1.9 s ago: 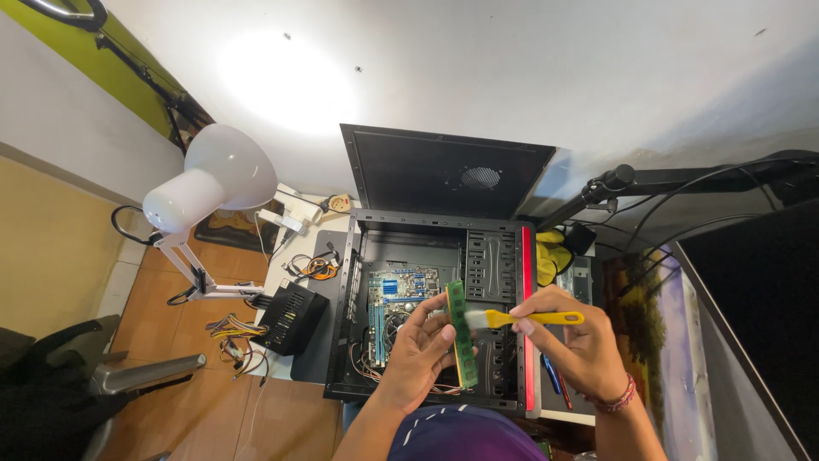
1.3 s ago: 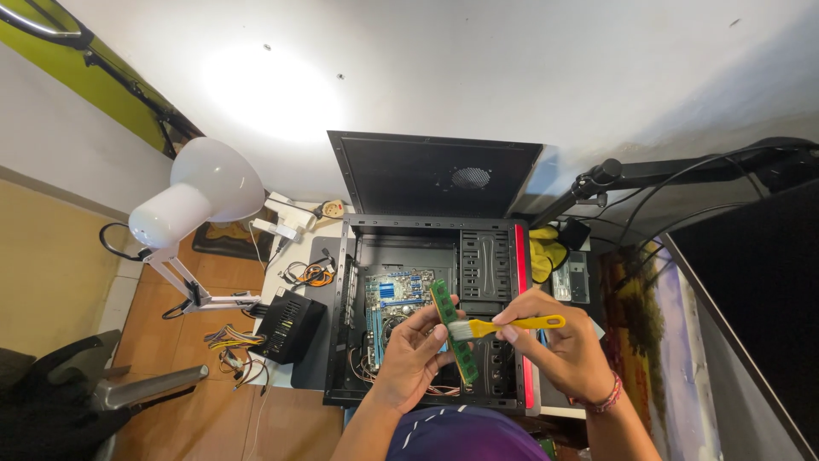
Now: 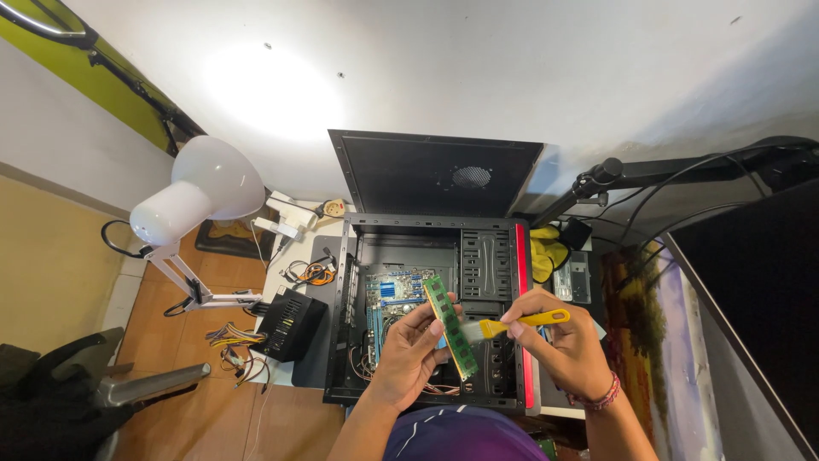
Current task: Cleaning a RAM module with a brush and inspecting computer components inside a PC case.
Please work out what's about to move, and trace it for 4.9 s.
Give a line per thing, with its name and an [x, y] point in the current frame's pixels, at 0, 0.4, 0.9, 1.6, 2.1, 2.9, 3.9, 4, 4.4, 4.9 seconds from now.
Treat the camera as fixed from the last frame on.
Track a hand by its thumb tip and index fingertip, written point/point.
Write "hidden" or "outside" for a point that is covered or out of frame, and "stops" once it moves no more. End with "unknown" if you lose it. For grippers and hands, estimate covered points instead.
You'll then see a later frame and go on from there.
green RAM module: [450, 327] [451, 321] [451, 319] [450, 318] [449, 318] [448, 317] [443, 319] [443, 318] [445, 317] [442, 311]
right hand: [514, 326]/[508, 320] [512, 324]/[506, 316] [508, 332]/[504, 324] [518, 323]/[512, 316] [518, 323]/[512, 319] [516, 321]/[507, 312] [519, 331]/[514, 326] [519, 330]/[514, 324] [522, 330]/[517, 324] [510, 343]/[504, 339]

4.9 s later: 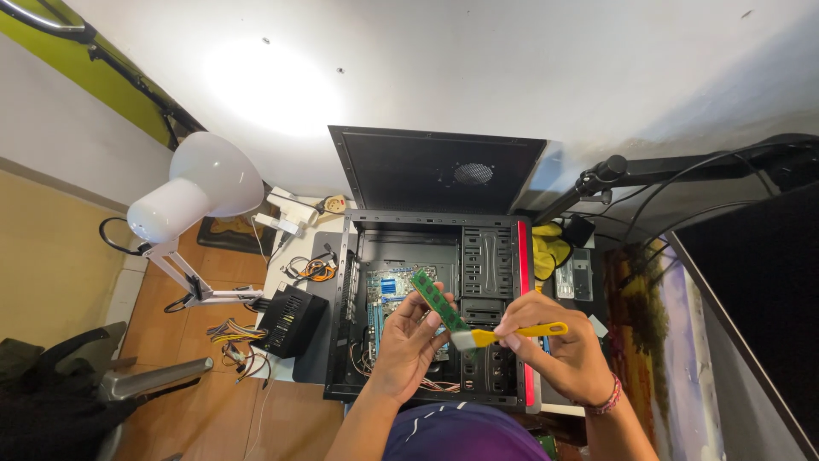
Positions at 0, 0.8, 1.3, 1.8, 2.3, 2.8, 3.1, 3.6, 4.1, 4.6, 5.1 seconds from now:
green RAM module: [442, 307] [438, 309] [433, 306] [429, 301] [431, 303] [440, 307] [449, 306] [454, 313] [456, 329] [448, 327] [453, 334]
small yellow-handled brush: [507, 334] [522, 337] [519, 335] [521, 330] [523, 328] [501, 327] [501, 332] [488, 360] [485, 371] [512, 330] [513, 292]
left hand: [437, 314]/[438, 288] [426, 307]/[430, 284] [423, 305]/[424, 283] [415, 301]/[416, 278] [420, 303]/[421, 282] [435, 312]/[430, 286] [436, 311]/[432, 288] [431, 313]/[432, 284] [444, 344]/[460, 306] [437, 337]/[446, 290] [441, 334]/[446, 289]
right hand: [510, 339]/[504, 336] [522, 340]/[517, 337] [520, 337]/[514, 333] [524, 331]/[518, 326] [531, 299]/[514, 320] [462, 346]/[463, 314] [476, 328]/[464, 322] [492, 323]/[462, 337] [501, 334]/[465, 353] [502, 313]/[475, 322] [548, 285]/[519, 284]

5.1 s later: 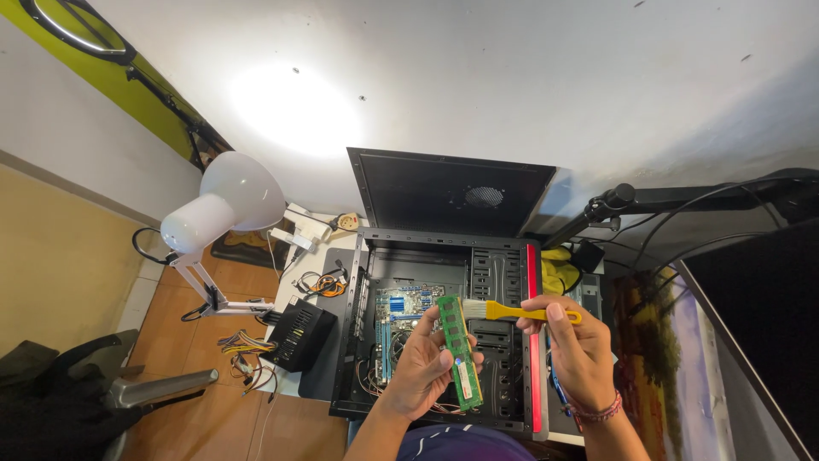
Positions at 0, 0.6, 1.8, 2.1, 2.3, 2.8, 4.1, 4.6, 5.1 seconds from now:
small yellow-handled brush: [520, 312] [522, 322] [526, 308] [527, 311] [527, 315] [523, 312] [514, 332] [523, 316] [529, 314]
left hand: [447, 351]/[453, 306] [449, 350]/[451, 305] [462, 350]/[464, 309] [463, 350]/[465, 310] [463, 349]/[464, 310] [465, 351]/[466, 311] [458, 342]/[462, 307] [462, 344]/[465, 309] [468, 345]/[460, 308]
right hand: [555, 308]/[527, 305] [557, 312]/[535, 311] [563, 308]/[538, 301] [561, 311]/[536, 307] [561, 313]/[536, 311] [561, 312]/[535, 304] [544, 323]/[521, 330] [557, 312]/[532, 309] [562, 308]/[539, 304]

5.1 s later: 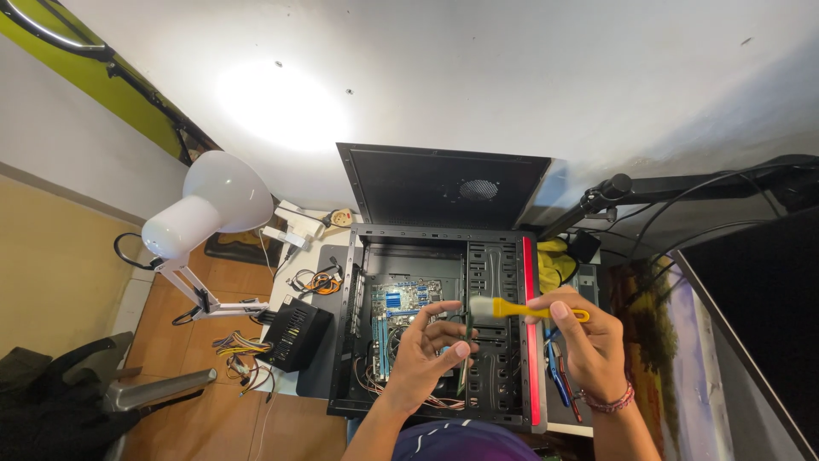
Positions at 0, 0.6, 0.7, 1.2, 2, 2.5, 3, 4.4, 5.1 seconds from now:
green RAM module: [467, 344] [473, 337] [474, 336] [472, 338] [474, 337] [477, 333] [468, 338] [447, 317] [441, 315]
small yellow-handled brush: [527, 311] [533, 299] [535, 300] [534, 304] [533, 305] [546, 307] [547, 307] [519, 324] [516, 339]
left hand: [466, 344]/[458, 306] [472, 351]/[459, 309] [472, 351]/[459, 308] [471, 351]/[460, 310] [470, 354]/[458, 312] [476, 357]/[456, 309] [474, 355]/[454, 308] [447, 323]/[446, 298] [444, 323]/[443, 299]
right hand: [560, 305]/[537, 301] [566, 298]/[542, 295] [569, 297]/[544, 293] [570, 301]/[545, 298] [571, 302]/[546, 299] [589, 300]/[565, 300] [589, 297]/[566, 297] [555, 317]/[532, 314] [542, 324]/[523, 334]

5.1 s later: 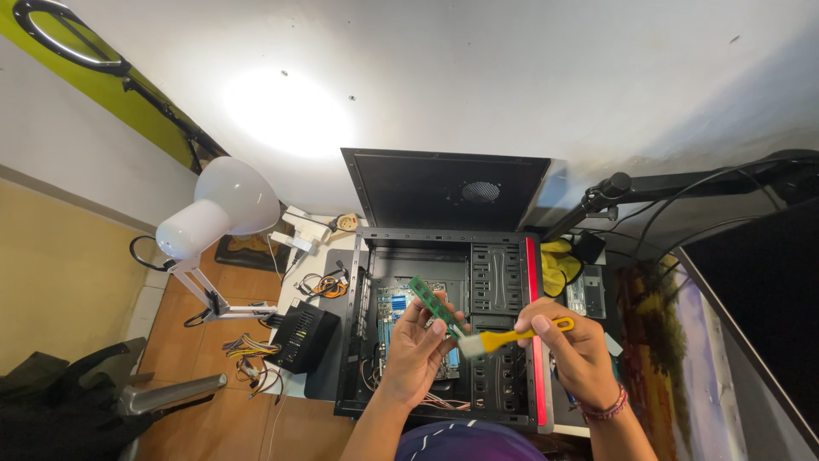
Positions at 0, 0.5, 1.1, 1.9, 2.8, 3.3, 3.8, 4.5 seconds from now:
green RAM module: [440, 312] [438, 316] [427, 312] [412, 302] stops
left hand: [443, 320]/[442, 297] [437, 320]/[438, 296] [424, 316]/[421, 294] [402, 306]/[404, 287] stops
right hand: [541, 321]/[522, 331] [551, 324]/[530, 329] [546, 328]/[528, 324] [538, 346]/[525, 333] [523, 347]/[511, 332] [522, 341]/[509, 327] [524, 341]/[509, 333] [529, 335]/[513, 325]

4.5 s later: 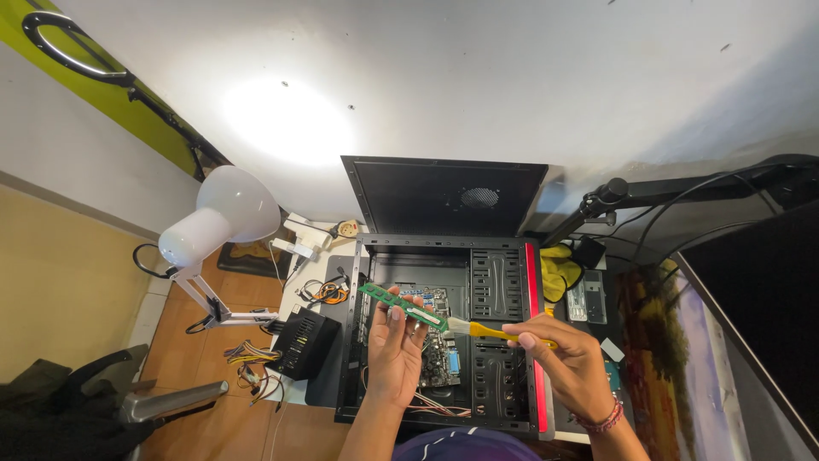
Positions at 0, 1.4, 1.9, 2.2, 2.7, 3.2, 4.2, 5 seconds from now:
green RAM module: [404, 306] [416, 306] [411, 305] [410, 307] [424, 316] [433, 328] [421, 315] [424, 317]
small yellow-handled brush: [503, 336] [490, 332] [493, 332] [505, 325] [507, 321] [509, 326] [523, 314] [522, 318]
left hand: [396, 310]/[395, 290] [433, 317]/[414, 295] [425, 315]/[405, 294] [422, 316]/[404, 292] [417, 324]/[424, 297] [425, 334]/[433, 306] [420, 328]/[413, 298] [424, 332]/[416, 300]
right hand: [524, 338]/[507, 328] [497, 333]/[490, 324] [505, 331]/[500, 324] [513, 325]/[509, 319] [524, 325]/[513, 315] [537, 315]/[520, 316] [550, 307]/[530, 307] [552, 305]/[529, 312]

